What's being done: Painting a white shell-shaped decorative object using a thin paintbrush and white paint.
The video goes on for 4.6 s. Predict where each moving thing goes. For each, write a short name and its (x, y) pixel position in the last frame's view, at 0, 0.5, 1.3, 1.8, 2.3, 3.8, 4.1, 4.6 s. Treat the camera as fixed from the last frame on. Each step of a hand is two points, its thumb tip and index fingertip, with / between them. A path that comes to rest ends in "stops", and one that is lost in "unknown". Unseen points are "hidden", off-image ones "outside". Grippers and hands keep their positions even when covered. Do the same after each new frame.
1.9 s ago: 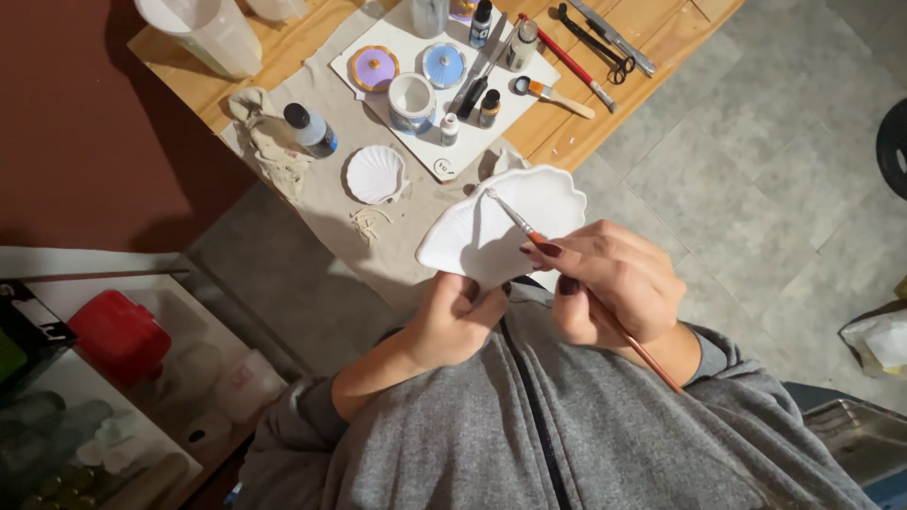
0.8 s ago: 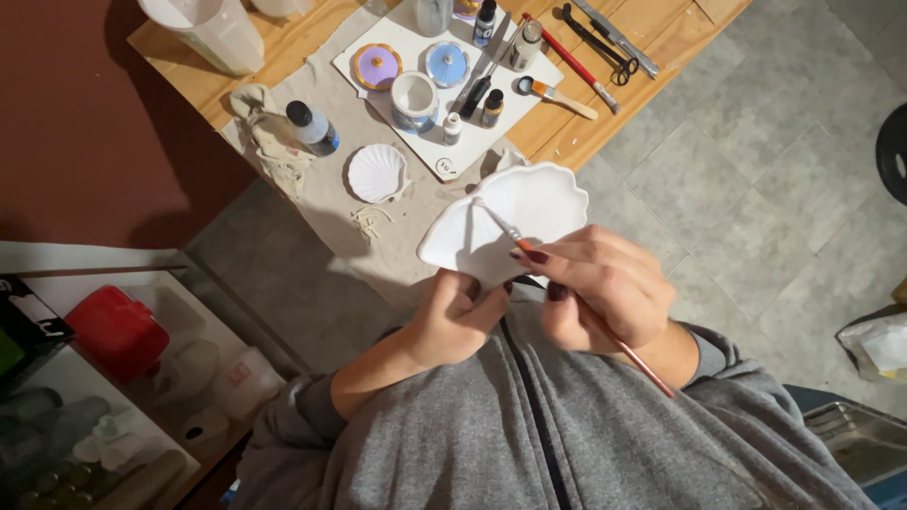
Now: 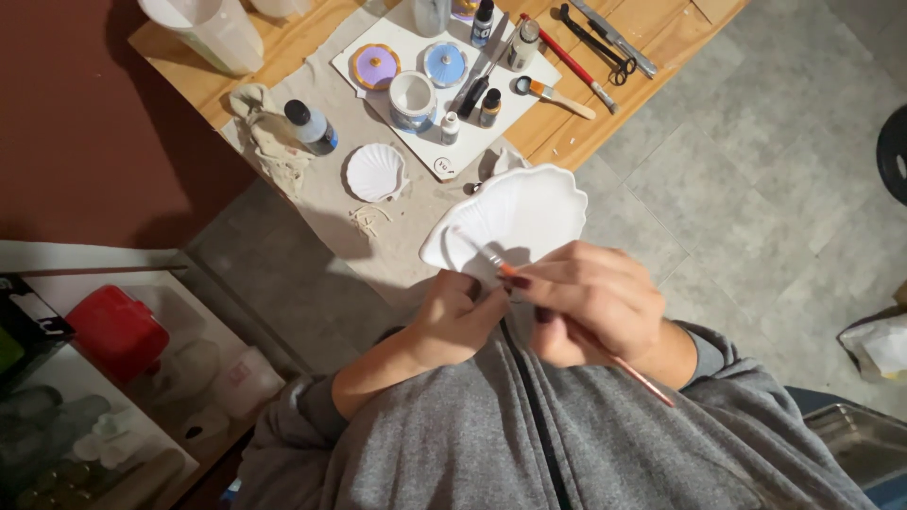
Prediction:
thin orange-brown paintbrush: (563, 317) (549, 332) (575, 331) (557, 324) (570, 320) (569, 302) (584, 317) (579, 298)
left hand: (505, 293)/(515, 283) (512, 295)/(519, 294) (507, 293)/(517, 286) (510, 294)/(516, 283) (511, 293)/(518, 287) (506, 290)/(511, 280) (505, 287)/(512, 263) (499, 292)/(514, 271)
right hand: (549, 289)/(533, 276) (531, 306)/(517, 292) (539, 315)/(522, 288) (533, 320)/(519, 293) (550, 304)/(527, 283) (547, 286)/(534, 267) (550, 292)/(536, 272) (555, 279)/(538, 258)

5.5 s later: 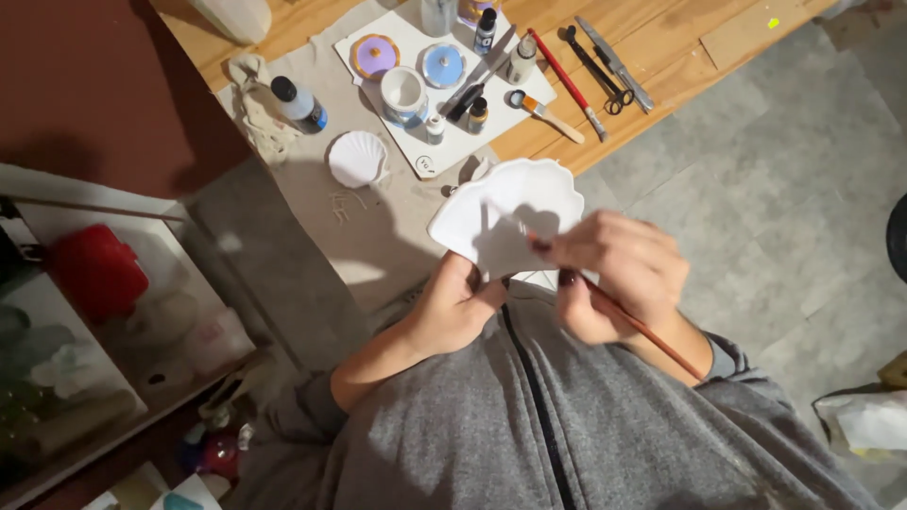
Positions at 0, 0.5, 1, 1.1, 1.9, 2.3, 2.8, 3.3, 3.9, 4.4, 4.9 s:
large white shell-shaped dish: (506, 214) (500, 215) (501, 216) (500, 216) (494, 217) (380, 209) (448, 218) (472, 191) (478, 181) (470, 185) (448, 173)
thin orange-brown paintbrush: (595, 292) (611, 298) (622, 299) (600, 269) (627, 293) (715, 189) (594, 103) (518, 84) (515, 86) (530, 84) (663, 80)
left hand: (503, 287)/(511, 239) (504, 281)/(507, 235) (504, 284)/(508, 235) (504, 283)/(507, 229) (500, 284)/(504, 237) (410, 271)/(412, 232) (442, 252)/(446, 220) (457, 214)/(469, 164) (463, 205)/(479, 162) (457, 213)/(464, 174) (451, 229)/(458, 175)
right hand: (568, 268)/(554, 247) (573, 262)/(558, 249) (581, 255)/(567, 245) (582, 250)/(570, 242) (592, 251)/(575, 247) (694, 167)/(675, 165) (570, 108)/(562, 103) (501, 102)/(503, 100) (501, 97)/(501, 98) (515, 94)/(512, 96) (648, 82)/(642, 78)

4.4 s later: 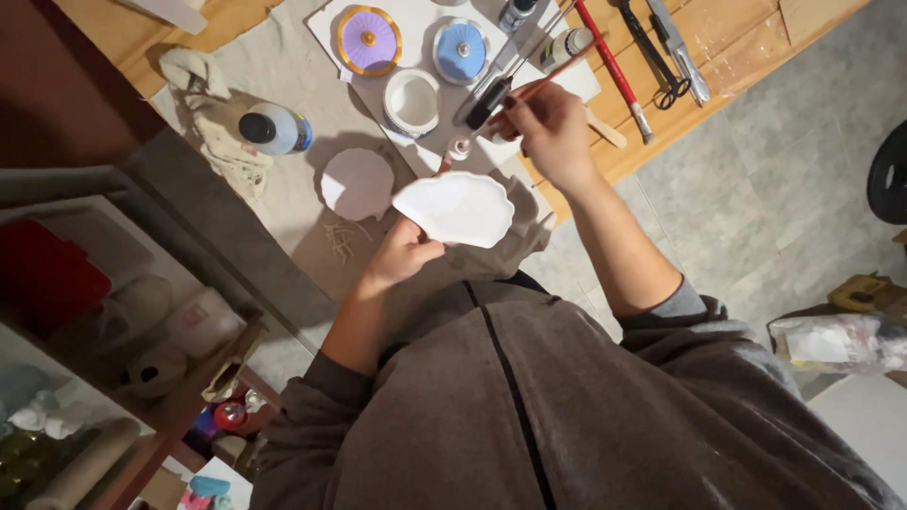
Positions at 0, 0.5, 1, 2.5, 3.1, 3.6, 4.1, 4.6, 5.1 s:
large white shell-shaped dish: (456, 208) (419, 255) (435, 330) (453, 334) (455, 341) (451, 349) (448, 327) (443, 381) (440, 380)
thin orange-brown paintbrush: (533, 89) (724, 174) (607, 503) outside outside outside outside outside outside
left hand: (441, 243)/(450, 194) (426, 321)/(433, 257) (487, 399)/(502, 354) (500, 404)/(515, 377) (499, 409)/(520, 386) (494, 416)/(511, 376) (479, 372)/(493, 355) (460, 399)/(447, 372) (462, 397)/(440, 373)
right hand: (512, 103)/(508, 104) (699, 172)/(692, 165) (587, 471)/(584, 464) outside outside (557, 506)/outside outside outside outside

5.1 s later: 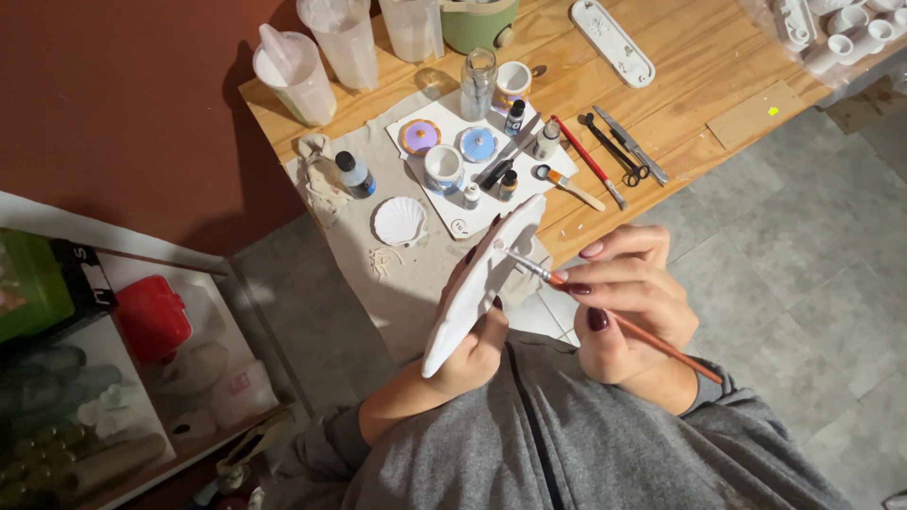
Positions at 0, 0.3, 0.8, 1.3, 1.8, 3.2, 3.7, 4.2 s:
large white shell-shaped dish: (482, 280) (481, 281) (481, 280) (479, 274) (478, 265) (480, 262) (476, 256) (475, 250)
thin orange-brown paintbrush: (609, 313) (613, 307) (591, 328) (591, 321) (587, 323) (589, 333) (557, 301) (562, 307)
left hand: (495, 309)/(483, 262) (493, 309)/(486, 262) (496, 312)/(500, 278) (499, 313)/(509, 309) (498, 312)/(508, 307) (503, 316)/(505, 328) (500, 314)/(514, 298) (498, 312)/(506, 307)
right hand: (597, 303)/(582, 283) (596, 307)/(580, 289) (570, 311)/(566, 301) (568, 306)/(560, 293) (561, 309)/(550, 288) (563, 319)/(563, 318) (553, 294)/(547, 282) (555, 304)/(546, 291)

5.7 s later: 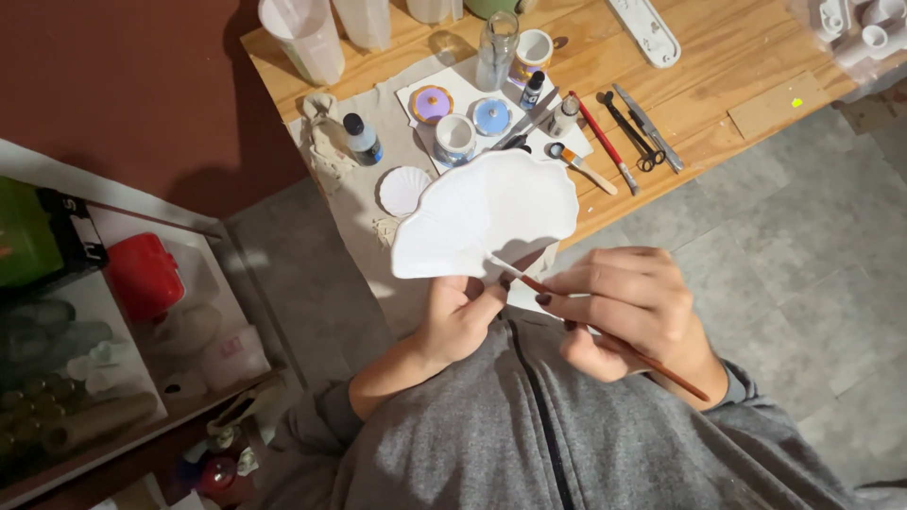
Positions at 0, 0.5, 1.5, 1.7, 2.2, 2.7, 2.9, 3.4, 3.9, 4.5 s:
large white shell-shaped dish: (488, 217) (494, 213) (512, 225) (518, 226) (513, 226) (510, 224) stops
thin orange-brown paintbrush: (597, 327) (580, 314) (609, 329) (592, 318) (592, 315) (616, 322) (607, 314) (570, 313) (599, 327) (588, 321)
left hand: (505, 287)/(513, 251) (505, 295)/(511, 242) (503, 308)/(527, 262) (507, 310)/(532, 271) (504, 307)/(531, 265) (502, 309)/(531, 264) (504, 308)/(531, 262) (511, 300)/(514, 245) stops
right hand: (567, 308)/(554, 290) (563, 304)/(548, 286) (581, 319)/(562, 303) (574, 310)/(555, 297) (573, 306)/(553, 293) (585, 308)/(566, 298) (579, 304)/(560, 293) (557, 306)/(543, 291) (564, 310)/(547, 296) (565, 309)/(550, 294)

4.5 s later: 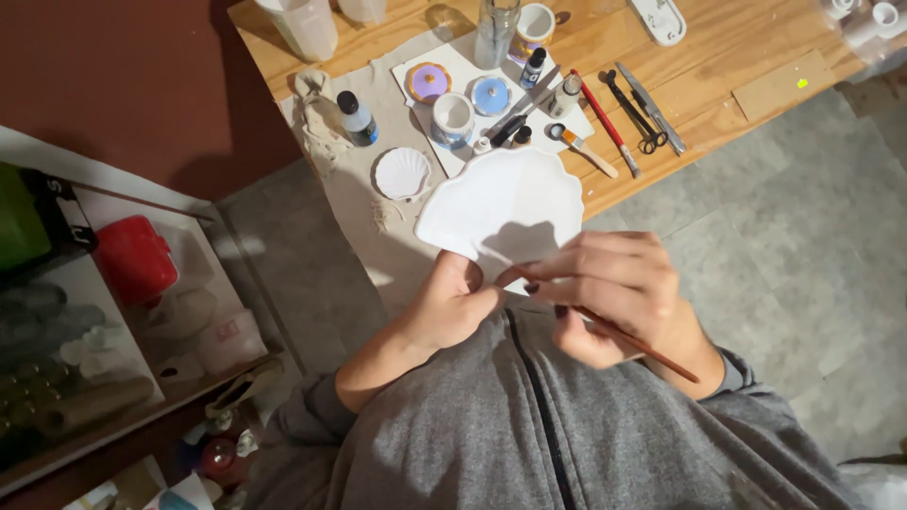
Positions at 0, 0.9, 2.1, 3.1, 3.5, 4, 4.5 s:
large white shell-shaped dish: (503, 210) (516, 243) (521, 214) (517, 217) (509, 194) (522, 169) (531, 165)
thin orange-brown paintbrush: (588, 313) (586, 139) (557, 148) (565, 146) (620, 151) (593, 257) (604, 262)
left hand: (504, 289)/(507, 229) (496, 274)/(515, 222) (498, 238)/(507, 178) (497, 242)/(513, 187) (513, 233)/(516, 206) (518, 231)/(541, 195) (520, 232)/(549, 202)
right hand: (565, 301)/(550, 285) (574, 145)/(567, 143) (546, 151)/(540, 159) (555, 151)/(546, 155) (619, 156)/(601, 152) (583, 245)/(572, 225) (588, 248)/(580, 228)

